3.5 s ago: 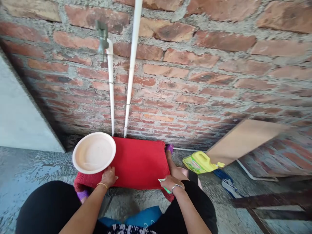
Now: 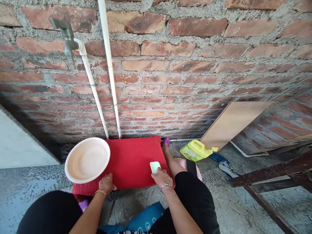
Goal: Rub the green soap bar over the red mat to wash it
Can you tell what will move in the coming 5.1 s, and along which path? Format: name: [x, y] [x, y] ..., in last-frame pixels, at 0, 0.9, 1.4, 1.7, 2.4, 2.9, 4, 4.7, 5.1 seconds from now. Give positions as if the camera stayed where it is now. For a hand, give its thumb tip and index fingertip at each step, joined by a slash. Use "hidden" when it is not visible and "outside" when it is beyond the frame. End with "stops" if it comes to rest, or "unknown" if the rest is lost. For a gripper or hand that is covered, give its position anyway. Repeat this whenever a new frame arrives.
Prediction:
light green soap bar: [156, 168] [132, 162] [156, 157] [122, 162] [131, 156] [149, 152] [137, 149] [133, 148] [131, 147]
right hand: [152, 174]/[152, 171] [132, 170]/[135, 166] [150, 160]/[153, 160] [123, 168]/[125, 164] [130, 162]/[132, 160] [146, 156]/[149, 155] [134, 154]/[137, 153] unknown

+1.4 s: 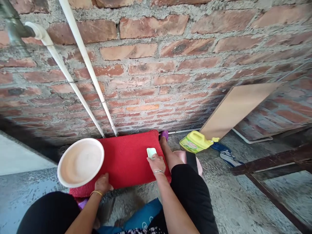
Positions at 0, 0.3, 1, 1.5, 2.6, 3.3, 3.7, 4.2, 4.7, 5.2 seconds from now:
light green soap bar: [152, 153] [117, 161] [126, 154] [145, 148] [133, 147] [129, 146] [126, 145] [142, 141] [127, 142] [133, 138]
right hand: [146, 157]/[150, 157] [118, 168]/[120, 163] [126, 161]/[128, 158] [142, 153]/[145, 151] [130, 151]/[133, 150] unknown

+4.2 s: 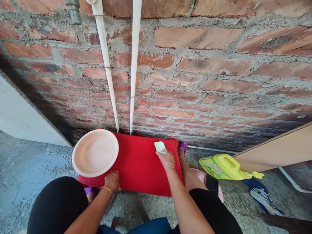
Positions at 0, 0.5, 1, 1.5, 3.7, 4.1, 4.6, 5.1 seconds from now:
light green soap bar: [160, 148] [143, 144] [151, 142] hidden hidden [183, 179] [126, 177] [155, 179]
left hand: [116, 191]/[116, 176] [116, 190]/[117, 176] [115, 190]/[116, 176] [116, 191]/[116, 177] [116, 192]/[116, 177] [116, 192]/[116, 177] [112, 189]/[112, 180] [98, 184]/[99, 179]
right hand: [156, 152]/[160, 151] [141, 150]/[143, 149] [149, 147]/[152, 145] unknown

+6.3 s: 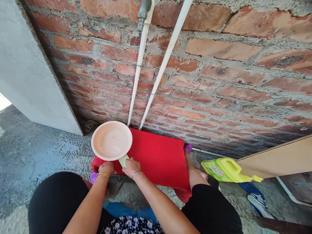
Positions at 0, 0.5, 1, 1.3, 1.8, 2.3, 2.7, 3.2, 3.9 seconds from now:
light green soap bar: [124, 161] [165, 164] [133, 150] [156, 154] [137, 145] [172, 161] [149, 182] [131, 148] [114, 139]
right hand: [125, 169]/[127, 164] [159, 166]/[162, 169] [130, 155]/[134, 153] [149, 155]/[153, 157] [136, 150]/[138, 147] [170, 167]/[172, 166] [151, 187]/[149, 182] [159, 169]/[157, 165] [161, 172]/[159, 171]

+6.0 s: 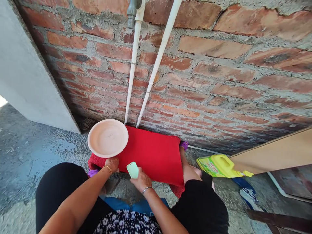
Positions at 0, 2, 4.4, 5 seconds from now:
light green soap bar: [133, 171] [154, 159] [132, 144] [140, 143]
right hand: [135, 179]/[140, 171] [151, 163]/[155, 158] [132, 150]/[134, 145] [138, 148]/[141, 144]

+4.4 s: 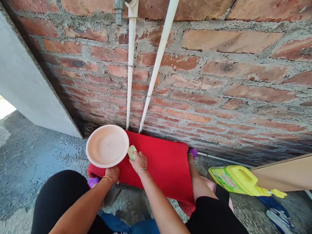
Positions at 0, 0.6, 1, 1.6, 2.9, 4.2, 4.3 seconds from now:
light green soap bar: [132, 153] [141, 151] [161, 159] [146, 166] [171, 169] [165, 171] [174, 174]
right hand: [132, 159]/[134, 153] [139, 157]/[142, 152] [157, 162]/[161, 159] [144, 172]/[148, 167] [165, 173]/[169, 170] [162, 175]/[165, 172] [168, 175]/[172, 174]

